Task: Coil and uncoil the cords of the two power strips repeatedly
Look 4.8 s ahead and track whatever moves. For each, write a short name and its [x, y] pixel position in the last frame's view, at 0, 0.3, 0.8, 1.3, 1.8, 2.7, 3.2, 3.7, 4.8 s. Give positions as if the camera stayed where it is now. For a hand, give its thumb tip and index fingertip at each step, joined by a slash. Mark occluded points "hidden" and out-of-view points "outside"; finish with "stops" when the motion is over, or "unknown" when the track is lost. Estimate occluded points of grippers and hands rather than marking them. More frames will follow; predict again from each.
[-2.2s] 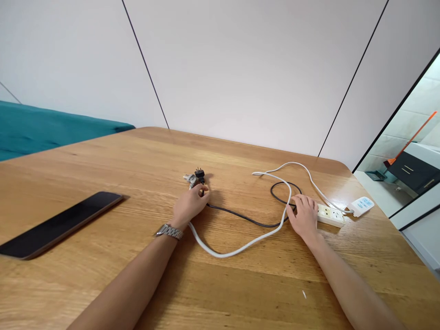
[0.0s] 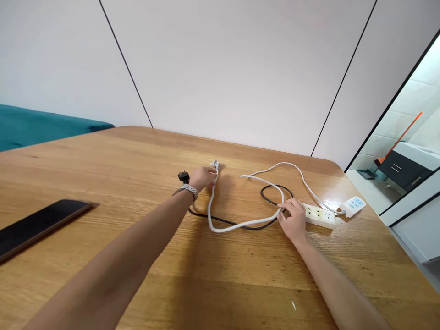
cream power strip with black cord: [318, 216] [318, 216] [318, 216] [318, 216] [313, 220] [299, 228] [306, 243] [331, 255] [287, 244]
right hand: [280, 210]/[277, 209] [282, 207]/[279, 211] [284, 204]/[285, 199] [255, 230]/[264, 218] [253, 235]/[262, 237] [222, 222]/[233, 225] [243, 214]/[254, 224] [265, 214]/[278, 220] [294, 173]/[296, 195]

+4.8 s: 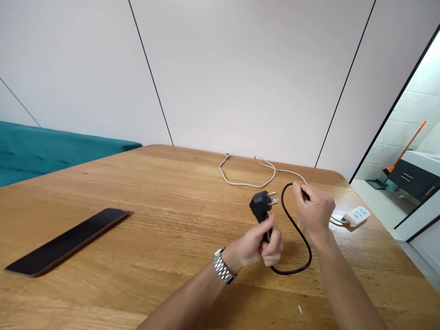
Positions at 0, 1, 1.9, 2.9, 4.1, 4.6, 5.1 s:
cream power strip with black cord: [292, 247] [247, 224] [282, 265] [288, 298] [284, 277] [280, 242] [275, 242]
left hand: [272, 214]/[256, 253] [239, 195]/[262, 210] [229, 200]/[220, 221] [259, 287]/[249, 290] [262, 215]/[255, 225] [269, 222]/[263, 232] [264, 217]/[258, 220]
right hand: [296, 184]/[299, 203] [252, 231]/[258, 239] [268, 196]/[272, 218] unknown

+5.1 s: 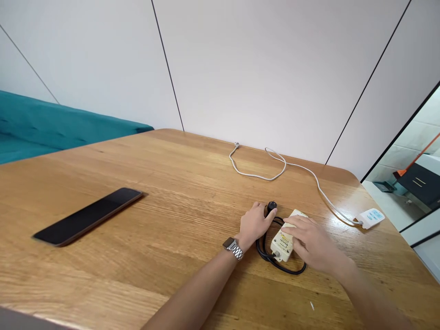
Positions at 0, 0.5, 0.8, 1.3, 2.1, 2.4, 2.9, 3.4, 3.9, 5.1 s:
cream power strip with black cord: [287, 236] [292, 232] [295, 231] [304, 231] [306, 232] [313, 228] [326, 237] [369, 261] [374, 268] [374, 268]
left hand: [275, 209]/[268, 211] [273, 210]/[272, 201] [271, 215]/[272, 202] [270, 235]/[277, 212] [270, 209]/[274, 205] [269, 205]/[273, 205] [272, 215]/[275, 210] [272, 215]/[274, 211] [272, 215]/[272, 214] [217, 183]/[227, 179]
right hand: [293, 237]/[280, 232] [252, 275]/[253, 252] [262, 268]/[261, 256] [267, 258]/[270, 243] [263, 250]/[261, 234] [269, 237]/[274, 223] [294, 241]/[287, 231] [332, 259]/[325, 242] [296, 227]/[298, 205] [298, 203]/[325, 214]

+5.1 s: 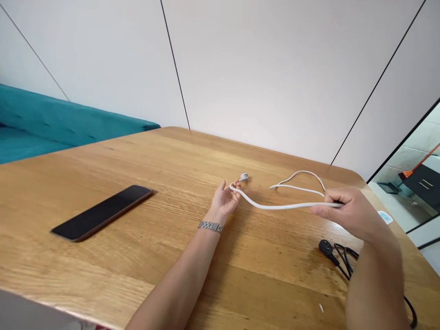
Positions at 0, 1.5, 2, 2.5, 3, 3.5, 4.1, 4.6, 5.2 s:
white and blue power strip with white cord: [384, 218] [381, 221] [382, 223] [389, 225] [402, 226] [402, 227] [402, 227] [396, 226] [373, 225]
left hand: [224, 182]/[235, 178] [236, 173]/[229, 189] unknown
right hand: [310, 205]/[337, 217] [252, 217]/[258, 212] [265, 222]/[273, 223] [277, 199]/[284, 207] [297, 196]/[296, 200] [283, 177]/[287, 179] [262, 201]/[260, 207] [267, 210]/[274, 213] [286, 175]/[289, 187]

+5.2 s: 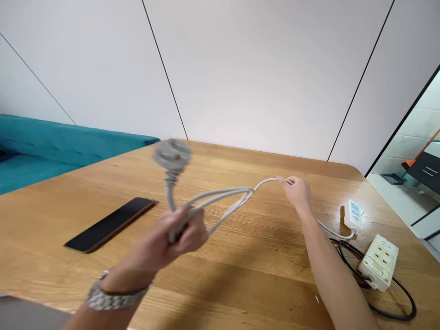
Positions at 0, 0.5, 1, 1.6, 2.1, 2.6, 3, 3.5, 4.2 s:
white and blue power strip with white cord: [353, 215] [344, 221] [284, 230] [276, 231] [286, 170] [254, 197] [261, 206] [265, 211] [259, 225]
left hand: [189, 206]/[180, 242] [254, 172]/[251, 189] [145, 136]/[140, 152] [115, 131]/[117, 167] [226, 193]/[220, 210] [257, 203]/[250, 210] [247, 194]/[248, 191] [255, 202]/[257, 198] [252, 199]/[256, 198]
right hand: [277, 175]/[282, 187] [240, 199]/[247, 191] [263, 201]/[267, 208] [266, 233]/[268, 222] [283, 183]/[280, 166] [263, 206]/[251, 192] [276, 207]/[258, 201] [277, 216]/[273, 209] [263, 233]/[265, 221]

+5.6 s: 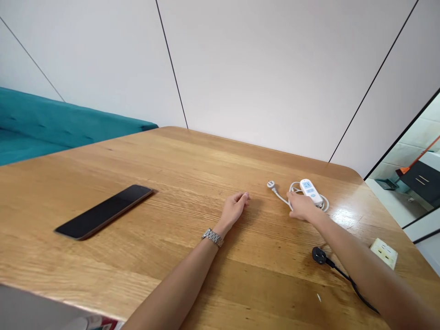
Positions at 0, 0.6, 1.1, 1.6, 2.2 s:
cream power strip with black cord: [382, 259] [382, 259] [382, 259] [374, 242] [377, 241]
white and blue power strip with white cord: [311, 192] [346, 189] stops
left hand: [248, 193]/[250, 201] [256, 203]/[254, 210] [259, 206]/[258, 213] [261, 208]/[259, 214] [274, 211]/[270, 221]
right hand: [292, 213]/[288, 200] [322, 221]/[318, 214] [316, 264]/[321, 238] [307, 204]/[307, 202] [315, 195]/[319, 194]

